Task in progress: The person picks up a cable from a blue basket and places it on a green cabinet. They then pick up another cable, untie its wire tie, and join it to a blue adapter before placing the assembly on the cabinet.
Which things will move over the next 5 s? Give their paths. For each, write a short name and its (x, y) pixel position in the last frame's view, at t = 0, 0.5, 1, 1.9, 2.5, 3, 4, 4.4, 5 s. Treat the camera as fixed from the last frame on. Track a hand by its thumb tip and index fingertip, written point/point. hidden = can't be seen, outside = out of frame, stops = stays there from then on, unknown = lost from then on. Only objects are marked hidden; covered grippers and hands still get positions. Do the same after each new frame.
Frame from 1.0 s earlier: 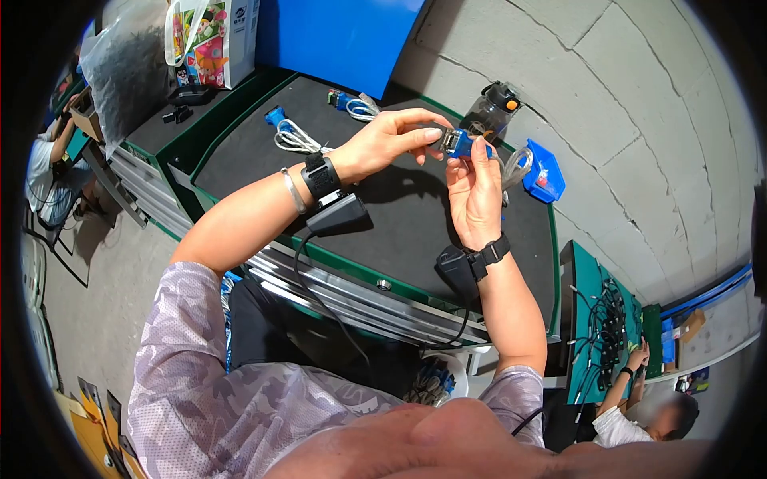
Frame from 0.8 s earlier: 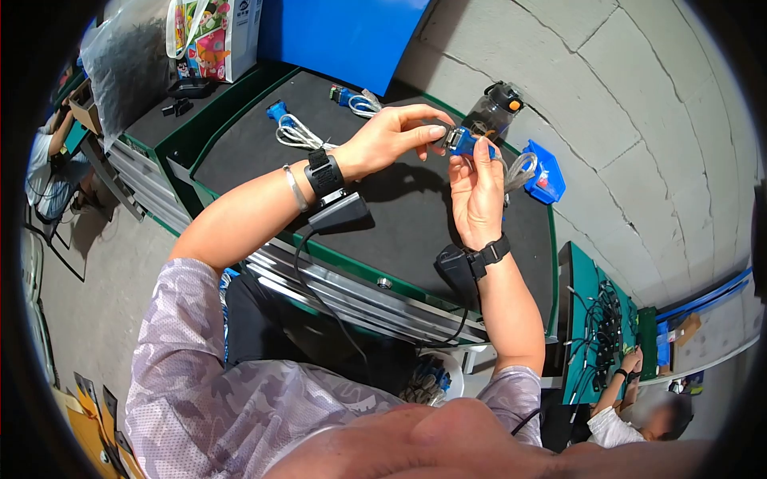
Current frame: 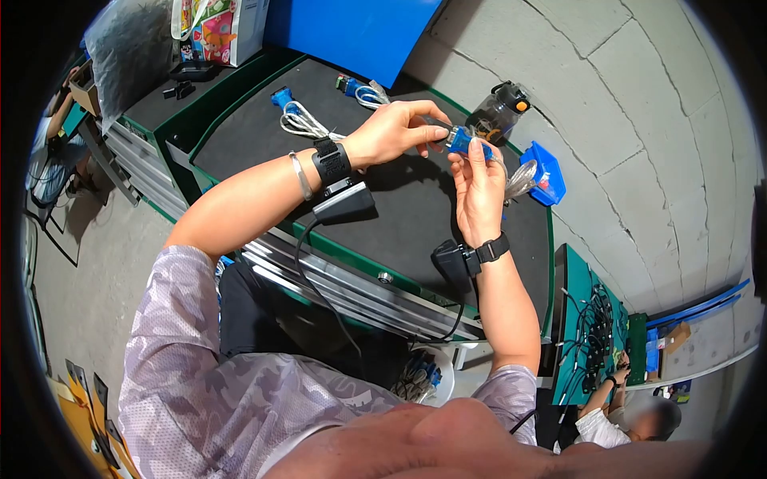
coiled silver cable with blue adapter: (491, 152) (486, 159) (502, 160) (490, 155) (488, 152) (497, 147) (458, 158) (444, 128) (451, 130)
left hand: (444, 133)/(444, 128) (442, 138)/(443, 133) (448, 139)/(448, 132) (469, 155)/(478, 135) (415, 421)/(421, 408) (434, 369)/(432, 353) (442, 161)/(460, 136) (447, 124)/(445, 129) (449, 158)/(466, 112)
right hand: (479, 142)/(473, 139) (471, 146)/(468, 148) (490, 141)/(477, 141) (444, 164)/(445, 161) (446, 158)/(450, 154) (461, 163)/(455, 151) (427, 221)/(420, 216) (450, 163)/(446, 158) (450, 153)/(441, 137)

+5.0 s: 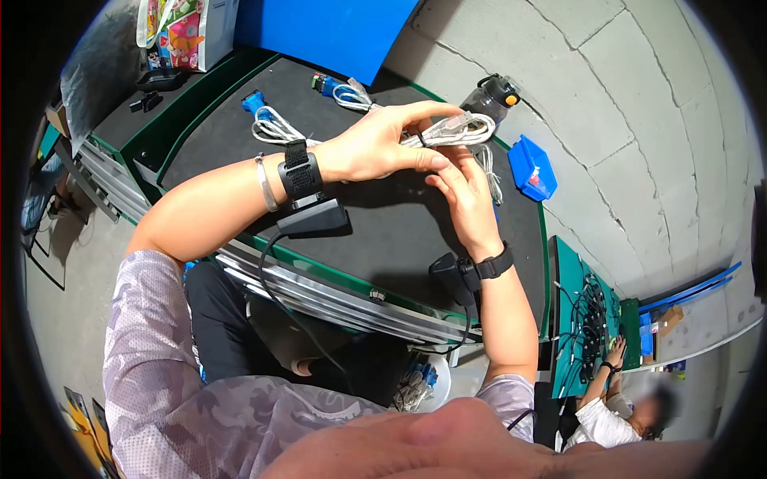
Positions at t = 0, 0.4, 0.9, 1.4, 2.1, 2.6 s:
coiled silver cable with blue adapter: (443, 132) (441, 148) (441, 158) (514, 163) (472, 153) (482, 173)
left hand: (443, 164)/(459, 112) (436, 184)/(465, 124) (431, 199)/(452, 129) (406, 132)/(423, 119) (395, 108)/(410, 91) (393, 113)/(407, 97)
right hand: (443, 158)/(431, 140) (467, 147)/(446, 132) (460, 147)/(446, 129) (509, 170)/(501, 139) (489, 160)/(459, 142) (502, 181)/(480, 168)

